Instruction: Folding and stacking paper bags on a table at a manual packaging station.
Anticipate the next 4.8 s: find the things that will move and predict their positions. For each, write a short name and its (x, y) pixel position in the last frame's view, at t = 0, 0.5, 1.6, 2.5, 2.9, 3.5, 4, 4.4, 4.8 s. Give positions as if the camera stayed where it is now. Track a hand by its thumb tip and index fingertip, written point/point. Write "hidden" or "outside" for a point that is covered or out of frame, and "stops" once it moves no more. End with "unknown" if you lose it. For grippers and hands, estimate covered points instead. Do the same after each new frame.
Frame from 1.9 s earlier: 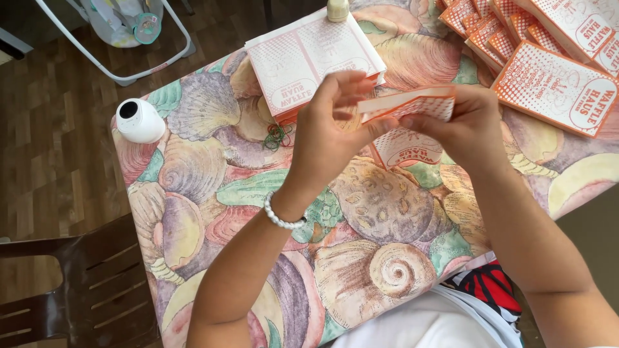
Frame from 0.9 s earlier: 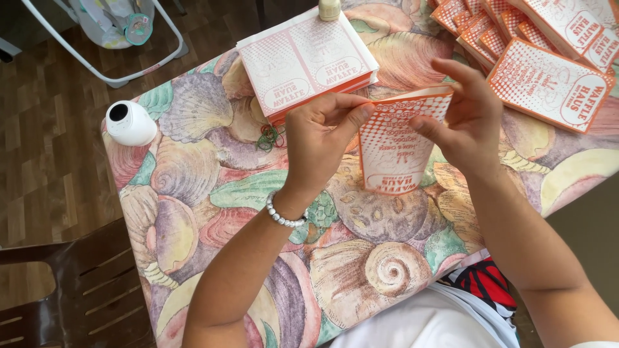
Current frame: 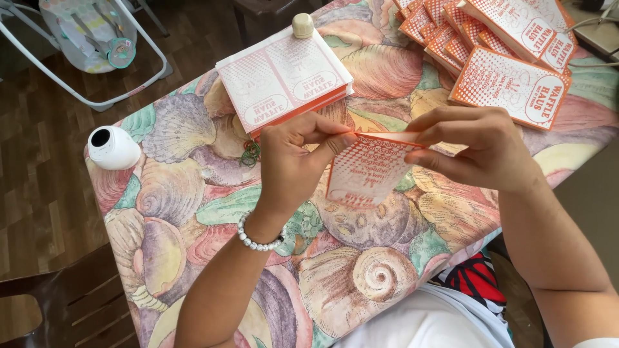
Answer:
folded orange and white paper bag: (369, 168) (385, 156) (387, 150) (413, 157) (411, 158) stops
left hand: (355, 136)/(349, 131) (354, 136)/(347, 125) (343, 141)/(336, 135) (374, 181)/(378, 153) (373, 186)/(377, 150) (374, 189)/(380, 149) stops
right hand: (411, 162)/(413, 152) (421, 134)/(429, 117) (355, 165)/(365, 164) (403, 184)/(391, 186) (423, 189)/(401, 183) (439, 190)/(428, 184) (447, 191)/(437, 180) (450, 189)/(439, 180) (405, 155)/(387, 145)

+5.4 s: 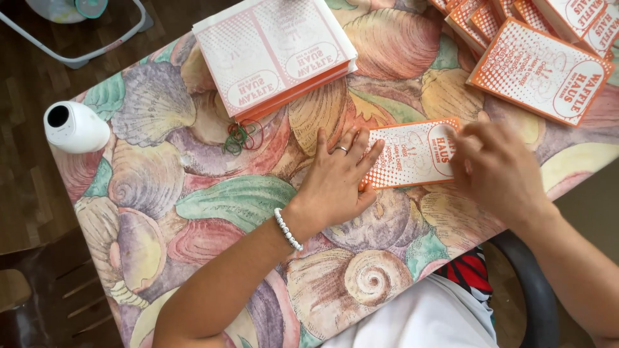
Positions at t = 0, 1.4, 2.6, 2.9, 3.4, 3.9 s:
folded orange and white paper bag: (410, 153) (399, 166) (394, 179) (398, 164) (394, 160) (391, 157)
left hand: (377, 185)/(382, 139) (363, 137)/(361, 119) (360, 157)/(362, 152) (348, 140)/(349, 136) (364, 179)/(363, 142) (366, 178)/(371, 146)
right hand: (456, 150)/(448, 136) (385, 138)/(383, 122) (396, 155)/(405, 153) (428, 123)/(434, 130) (400, 126)/(398, 111) (402, 187)/(398, 184)

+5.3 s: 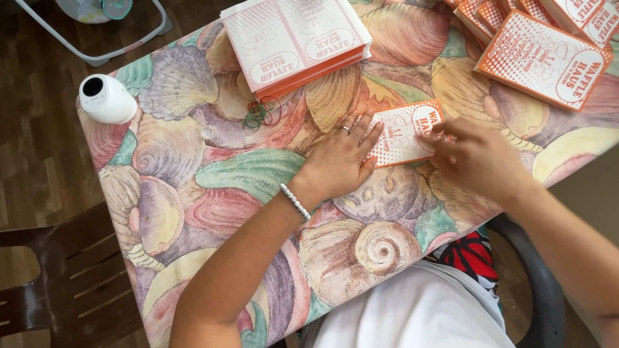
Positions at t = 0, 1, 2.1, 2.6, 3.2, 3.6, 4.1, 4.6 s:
folded orange and white paper bag: (399, 134) (394, 138) (513, 72) stops
unfolded printed paper bag sheet: (295, 37) (295, 37) (294, 23) (293, 20) (293, 24) stops
left hand: (377, 160)/(382, 124) (367, 171)/(366, 124) (280, 73)/(282, 70) (277, 64)/(237, 32) (277, 67)/(270, 67) (278, 70)/(242, 39) (274, 69)/(268, 71) (273, 66)/(270, 63)
right hand: (436, 150)/(418, 141) (387, 111)/(388, 103) (297, 75)/(294, 74) (295, 61)/(294, 59) (299, 56)/(288, 52) (291, 63)/(293, 66) (295, 46)/(303, 56) (289, 65)/(293, 65)

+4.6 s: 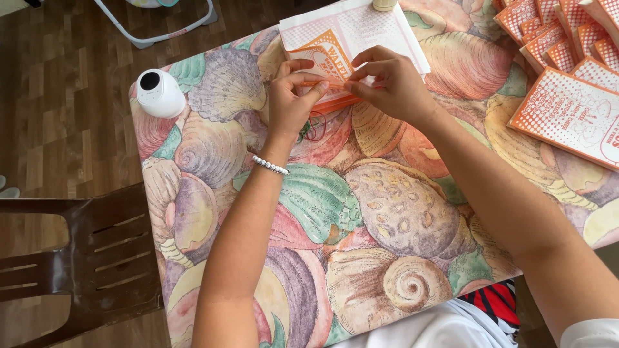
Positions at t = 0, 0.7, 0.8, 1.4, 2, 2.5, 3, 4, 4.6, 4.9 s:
unfolded printed paper bag sheet: (354, 45) (355, 47) (353, 47) (347, 44) (355, 37) (344, 41) (354, 69) (344, 104) (403, 92) (414, 101)
left hand: (328, 82)/(326, 79) (308, 72)/(297, 70) (308, 72)/(310, 74) (342, 97)/(345, 80) (339, 78)/(334, 75) (361, 66)/(359, 54) (275, 14)/(311, 26) (299, 90)/(288, 60) (338, 90)/(327, 71) (350, 107)/(345, 104)
right hand: (346, 84)/(349, 84) (356, 80)/(351, 44) (355, 70)/(354, 34) (352, 88)/(337, 67) (403, 19)/outside (368, 82)/(350, 64) (377, 49)/(373, 35) (386, 7)/outside (443, 71)/(452, 59) (453, 97)/(463, 78)

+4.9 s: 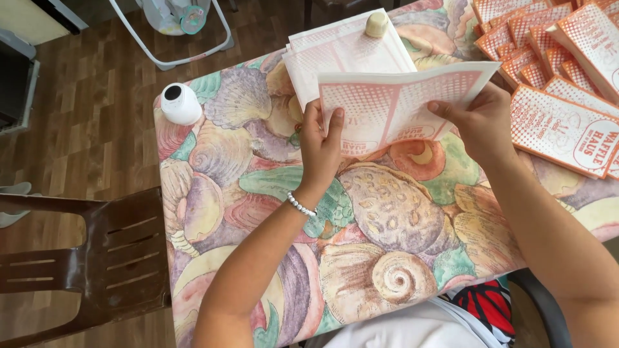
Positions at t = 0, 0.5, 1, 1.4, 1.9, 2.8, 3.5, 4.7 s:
unfolded printed paper bag sheet: (397, 109) (391, 108) (393, 108) (393, 108) (396, 106) (390, 110) (404, 169) (388, 147)
left hand: (339, 111)/(336, 111) (333, 115)/(333, 129) (334, 114)/(336, 123) (334, 116)/(338, 120) (337, 119)/(339, 129) (337, 121)/(340, 131) (352, 177)/(337, 199) (322, 155)/(329, 160)
right hand: (430, 106)/(439, 91) (432, 108)/(443, 93) (436, 108)/(447, 94) (435, 109)/(445, 92) (435, 109)/(442, 96) (391, 94)/(407, 50) (413, 124)/(421, 124) (442, 151)/(449, 130)

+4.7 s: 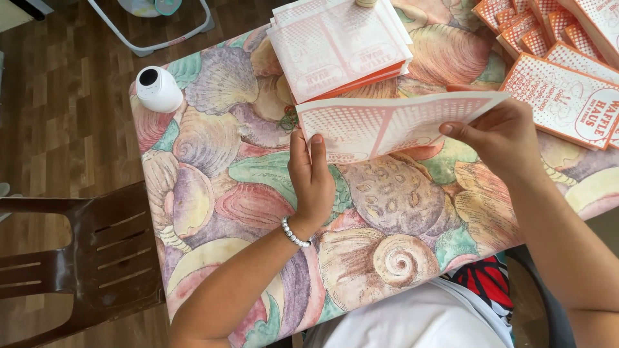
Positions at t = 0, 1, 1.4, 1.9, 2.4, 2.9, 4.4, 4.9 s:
unfolded printed paper bag sheet: (386, 126) (386, 128) (388, 125) (382, 125) (376, 144) (402, 194) stops
left hand: (316, 138)/(323, 143) (319, 139)/(321, 156) (320, 139)/(328, 139) (318, 143)/(322, 157) (331, 160)/(334, 177) (331, 145)/(330, 141) (345, 157)/(351, 154) (335, 158)/(331, 178)
right hand: (443, 128)/(449, 105) (431, 137)/(431, 126) (433, 137)/(434, 126) (368, 118)/(376, 69) (384, 97)/(387, 102) (374, 145)/(375, 144) (395, 157)/(376, 154) (391, 162)/(378, 154)

